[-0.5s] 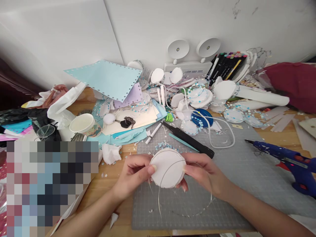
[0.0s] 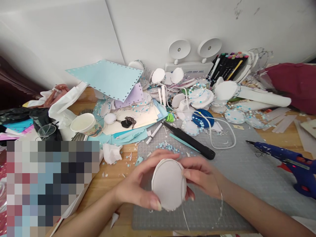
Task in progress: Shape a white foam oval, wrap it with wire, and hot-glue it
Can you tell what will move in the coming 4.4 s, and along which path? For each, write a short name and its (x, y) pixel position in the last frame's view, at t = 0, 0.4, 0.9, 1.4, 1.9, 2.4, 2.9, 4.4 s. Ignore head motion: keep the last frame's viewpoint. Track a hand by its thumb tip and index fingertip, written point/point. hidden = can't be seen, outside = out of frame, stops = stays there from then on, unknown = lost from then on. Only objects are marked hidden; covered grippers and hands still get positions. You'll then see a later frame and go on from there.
white foam oval: (169, 184) (157, 168) (158, 162) (162, 168) (162, 169) (165, 175) (160, 173) (160, 179)
thin beaded wire: (220, 194) (189, 160) (167, 175) (172, 183) (174, 182) (179, 181) (180, 183) (179, 163)
left hand: (159, 220)/(176, 159) (155, 203)/(161, 147) (167, 188)/(157, 143) (162, 200)/(164, 148) (164, 204)/(165, 150) (162, 209)/(173, 158) (151, 178)/(176, 157) (163, 213)/(173, 162)
right hand: (176, 172)/(177, 187) (181, 148)/(183, 159) (176, 183)/(168, 178) (179, 183)/(166, 187) (180, 186)/(168, 191) (175, 192)/(170, 199) (186, 182)/(181, 192) (180, 162)/(179, 152)

